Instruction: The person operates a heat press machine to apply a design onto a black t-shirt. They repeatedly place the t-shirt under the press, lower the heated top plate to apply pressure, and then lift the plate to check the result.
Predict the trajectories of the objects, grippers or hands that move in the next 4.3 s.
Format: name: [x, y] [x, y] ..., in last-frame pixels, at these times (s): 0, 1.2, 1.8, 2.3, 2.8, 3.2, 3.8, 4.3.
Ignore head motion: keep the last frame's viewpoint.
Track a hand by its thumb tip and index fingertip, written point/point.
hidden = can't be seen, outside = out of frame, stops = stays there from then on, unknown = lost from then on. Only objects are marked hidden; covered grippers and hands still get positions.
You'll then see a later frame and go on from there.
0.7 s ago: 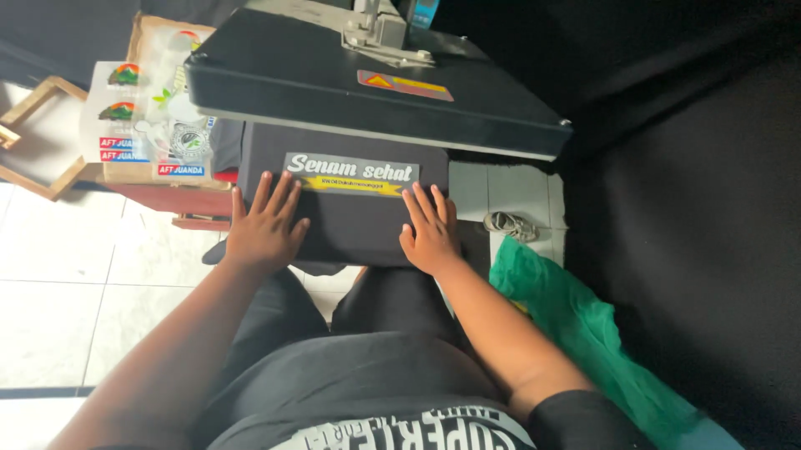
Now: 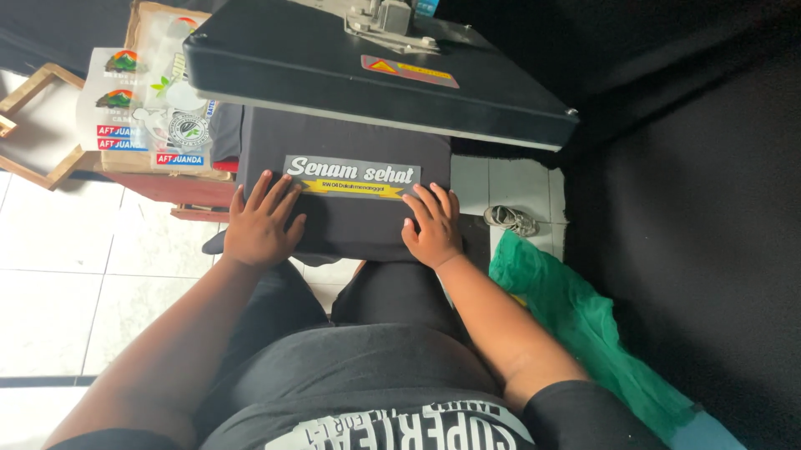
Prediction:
left hand: [303, 218]/[299, 187] [300, 216]/[297, 187] [300, 217]/[295, 186] [299, 218]/[293, 183] [302, 217]/[291, 180] [345, 259]/[346, 220] [280, 250]/[253, 206] [284, 254]/[262, 207]
right hand: [409, 222]/[405, 198] [408, 222]/[408, 201] [408, 222]/[409, 201] [408, 222]/[410, 201] [407, 220]/[409, 194] [361, 265]/[354, 223] [429, 232]/[444, 197] [423, 211]/[430, 181]

